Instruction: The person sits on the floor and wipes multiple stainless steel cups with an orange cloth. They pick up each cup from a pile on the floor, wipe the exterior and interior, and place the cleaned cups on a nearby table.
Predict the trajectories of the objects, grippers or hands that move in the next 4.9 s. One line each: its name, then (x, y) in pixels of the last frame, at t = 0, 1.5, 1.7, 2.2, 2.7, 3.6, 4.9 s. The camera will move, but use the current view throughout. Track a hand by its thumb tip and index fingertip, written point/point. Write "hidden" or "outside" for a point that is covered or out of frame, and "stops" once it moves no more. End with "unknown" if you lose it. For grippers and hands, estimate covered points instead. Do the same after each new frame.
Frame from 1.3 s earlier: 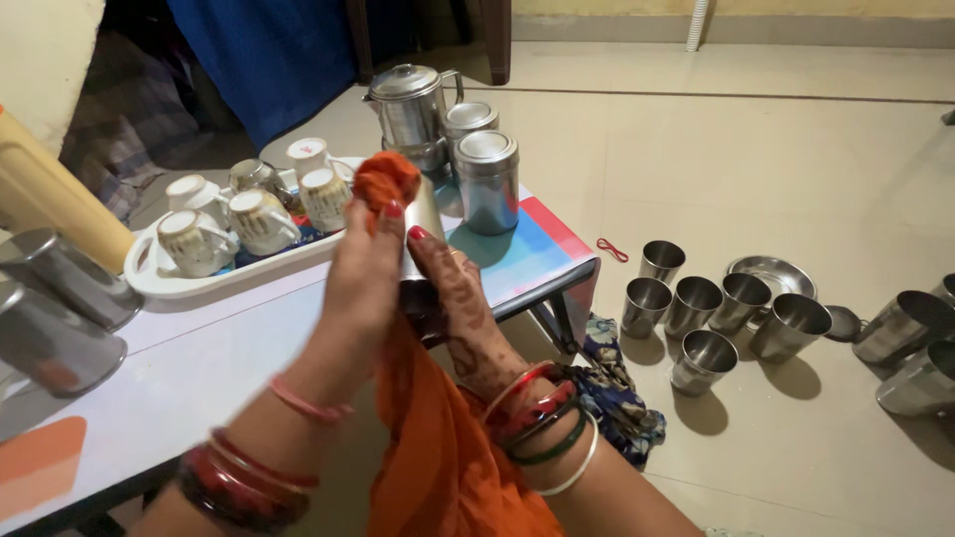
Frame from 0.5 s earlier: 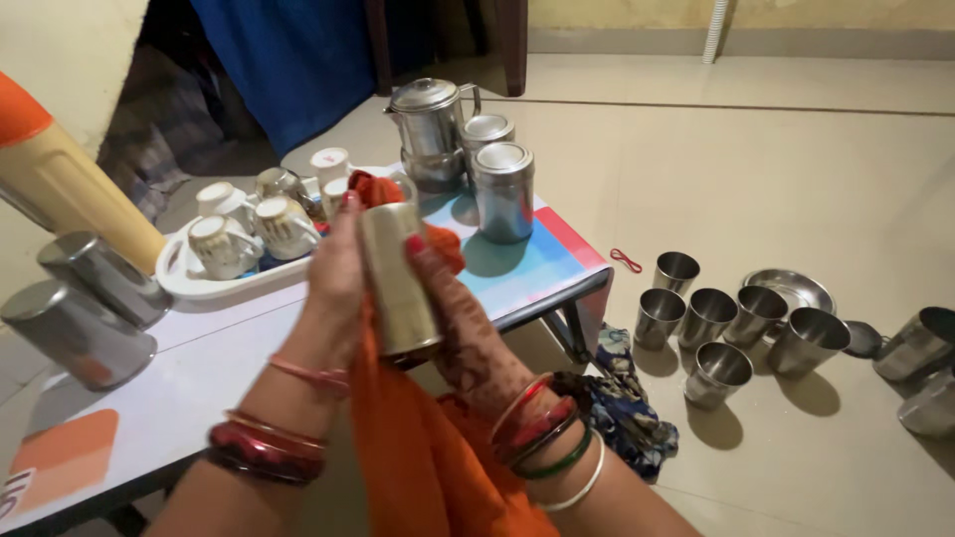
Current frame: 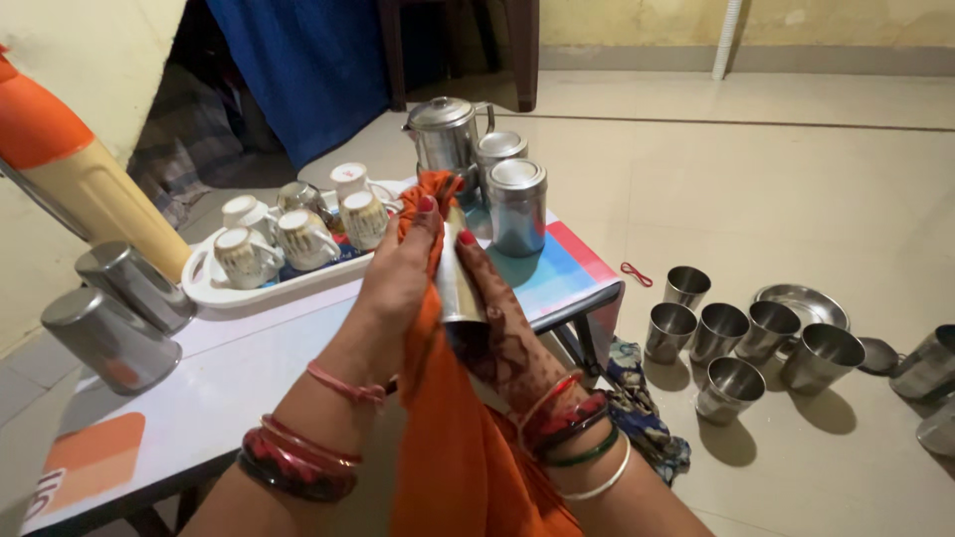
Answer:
tall steel tumbler: (460, 280) (379, 300) (325, 295) (300, 280) (404, 306) (450, 315) (361, 251)
orange cloth: (455, 433) (450, 419) (436, 419) (441, 410) (446, 459) (473, 484) (451, 443)
left hand: (425, 199)/(448, 199) (374, 238)/(373, 253) (313, 237)/(306, 244) (295, 220)/(266, 223) (418, 242)/(393, 233) (473, 247)/(457, 245) (341, 209)/(334, 240)
right hand: (470, 242)/(436, 239) (389, 272)/(389, 302) (352, 311)/(345, 313) (388, 277)/(402, 256) (466, 245)/(398, 231) (463, 241)/(414, 260) (404, 275)/(399, 274)

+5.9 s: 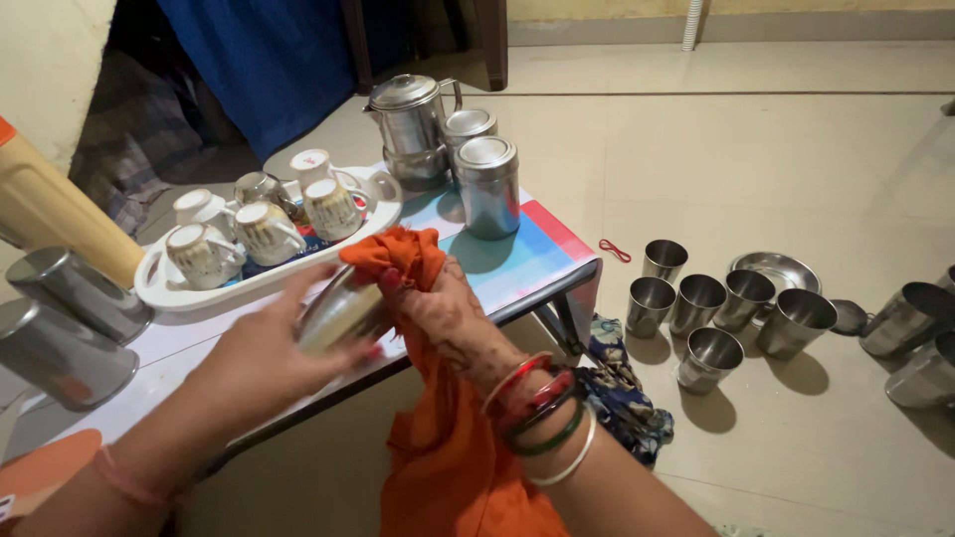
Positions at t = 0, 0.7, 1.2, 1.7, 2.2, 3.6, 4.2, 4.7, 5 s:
tall steel tumbler: (343, 313) (311, 300) (363, 312) (365, 325) (360, 278) (399, 299) (400, 290) (303, 250) (338, 299)
orange cloth: (448, 425) (428, 417) (419, 475) (424, 467) (408, 449) (445, 455) (425, 452) (450, 418) (437, 395)
left hand: (373, 339)/(356, 300) (284, 252)/(337, 260) (361, 271)/(328, 243) (373, 211)/(357, 276) (339, 173)/(329, 246) (383, 187)/(370, 246) (373, 159)/(362, 243) (257, 128)/(264, 211) (337, 161)/(343, 226)
right hand: (369, 273)/(357, 259) (404, 254)/(381, 233) (405, 259)/(350, 243) (392, 268)/(358, 262) (404, 279)/(375, 284) (432, 216)/(367, 266) (427, 240)/(371, 265) (406, 276)/(425, 265) (393, 243)/(376, 215)

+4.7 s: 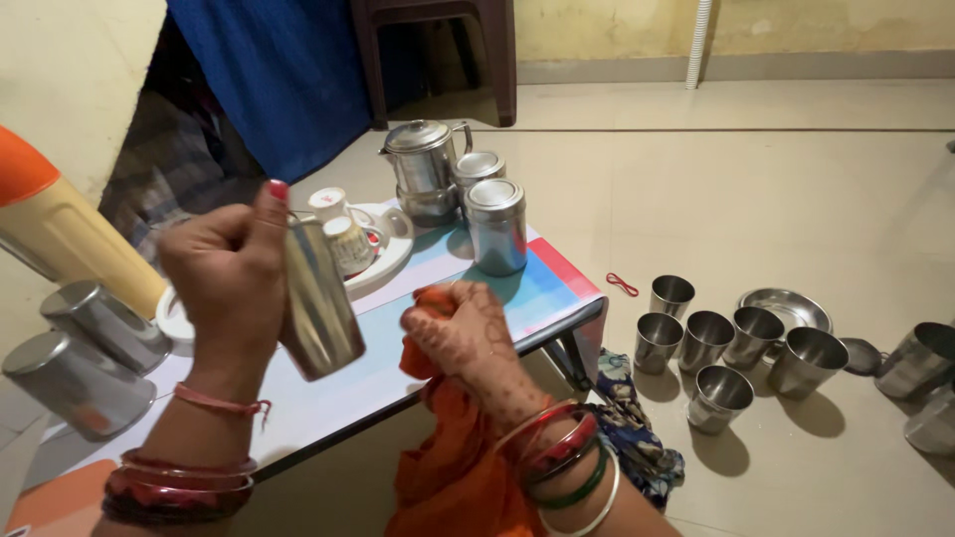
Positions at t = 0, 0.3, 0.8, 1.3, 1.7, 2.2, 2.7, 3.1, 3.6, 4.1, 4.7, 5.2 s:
tall steel tumbler: (316, 295) (348, 341) (456, 221) (407, 241) (400, 281) (351, 286) (299, 290) (160, 346) (161, 359) (149, 354) (127, 346) (120, 343)
orange cloth: (455, 455) (443, 433) (464, 410) (345, 364) (224, 363) (407, 413) (324, 420) (295, 433) (313, 379) stops
left hand: (277, 186)/(280, 259) (350, 214)/(354, 273) (380, 268)/(434, 273) (321, 293)/(335, 298) (219, 266)/(223, 246) (369, 358)/(347, 309) (293, 376)/(288, 330) (160, 363)/(132, 327) (178, 377)/(104, 341) (119, 405)/(34, 366) (98, 401)/(30, 387) (104, 408)/(29, 386)
right hand: (412, 315)/(431, 303) (400, 286)/(385, 259) (528, 235)/(480, 233) (466, 252)/(470, 268) (459, 278)/(443, 279) (398, 355)/(399, 267) (363, 291)/(355, 257) (249, 359)/(241, 330) (153, 398)/(193, 329) (141, 386)/(202, 339) (142, 394)/(186, 340) (128, 399)/(180, 354)

